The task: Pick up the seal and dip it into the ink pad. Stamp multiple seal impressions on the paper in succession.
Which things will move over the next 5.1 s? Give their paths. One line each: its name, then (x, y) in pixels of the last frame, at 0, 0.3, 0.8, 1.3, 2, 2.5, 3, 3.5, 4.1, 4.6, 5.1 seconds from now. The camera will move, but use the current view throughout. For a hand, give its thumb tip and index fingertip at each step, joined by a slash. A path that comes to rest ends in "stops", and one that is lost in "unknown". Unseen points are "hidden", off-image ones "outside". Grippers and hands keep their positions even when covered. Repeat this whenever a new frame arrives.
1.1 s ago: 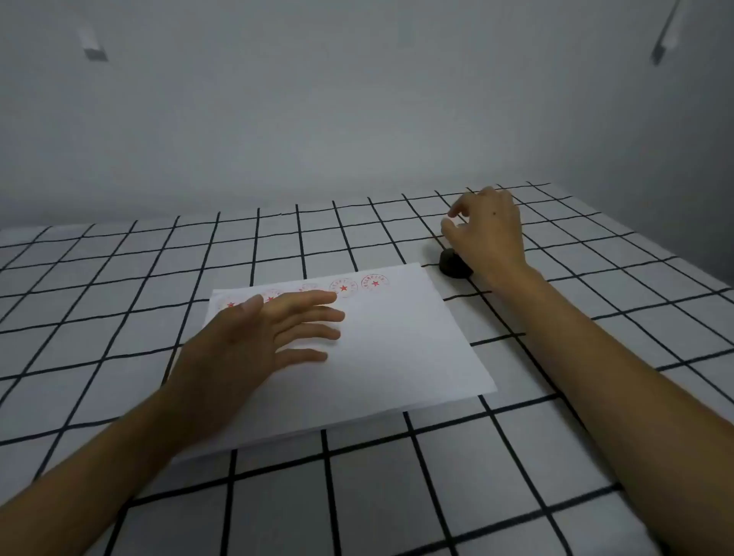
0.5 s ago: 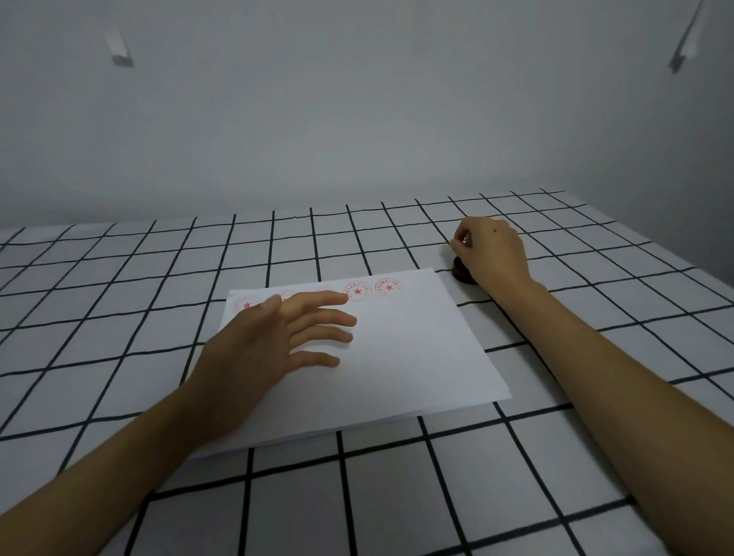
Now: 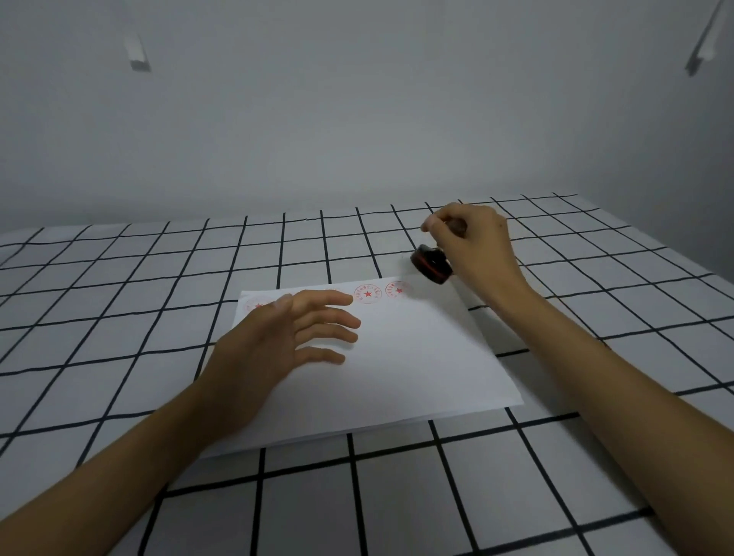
round red and black seal with clear handle: (432, 261) (368, 300) (331, 309) (333, 326) (371, 293) (431, 269) (427, 284) stops
round black seal cap: (427, 269) (352, 305) (311, 309) (314, 325) (290, 321) (303, 334) stops
left hand: (300, 296)/(343, 300) (346, 338)/(334, 288) (321, 320)/(316, 288) (328, 319)/(305, 333) (289, 296)/(312, 332) (297, 309)/(308, 343) (298, 312)/(321, 326) (296, 307)/(310, 336) (295, 306)/(308, 333) (291, 302)/(304, 333) (298, 310)/(313, 343)
right hand: (435, 220)/(428, 233) (377, 239)/(381, 286) (330, 295)/(346, 326) (335, 320)/(356, 328) (378, 272)/(394, 291) (431, 234)/(444, 248) (424, 253)/(438, 262) (428, 253)/(440, 262) stops

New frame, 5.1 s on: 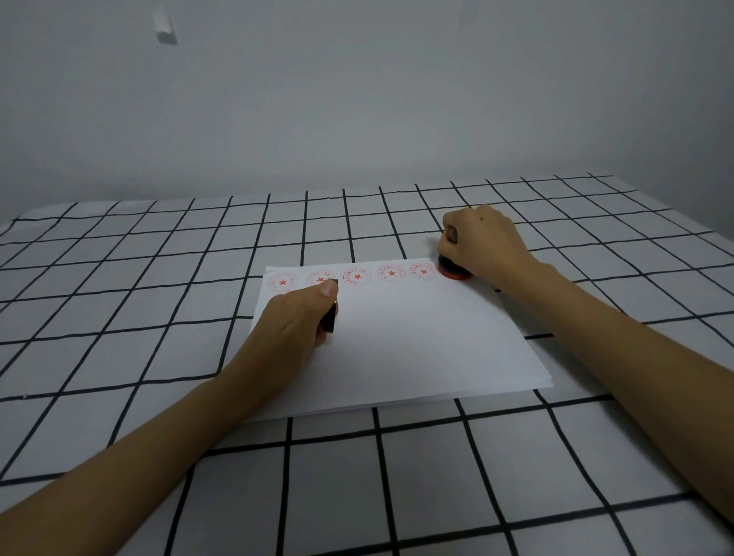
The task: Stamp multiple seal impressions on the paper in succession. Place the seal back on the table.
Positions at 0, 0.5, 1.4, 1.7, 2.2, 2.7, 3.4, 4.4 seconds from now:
round red and black seal with clear handle: (454, 267) (452, 267) (371, 281) (363, 284) (360, 291) (359, 294) (493, 244) hidden
round black seal cap: (330, 312) (330, 310) (345, 289) (348, 288) (347, 295) (346, 298) (488, 254) hidden
left hand: (323, 284)/(336, 318) (324, 282)/(334, 314) (359, 313)/(347, 262) (359, 315)/(350, 260) (361, 319)/(351, 264) (365, 318)/(357, 269) (379, 323)/(373, 273) (374, 314)/(376, 261)
right hand: (455, 237)/(463, 246) (455, 236)/(465, 245) (378, 243)/(388, 271) (372, 241)/(380, 273) (368, 252)/(381, 283) (368, 257)/(380, 287) (490, 221)/(499, 221) (446, 226)/(455, 211)

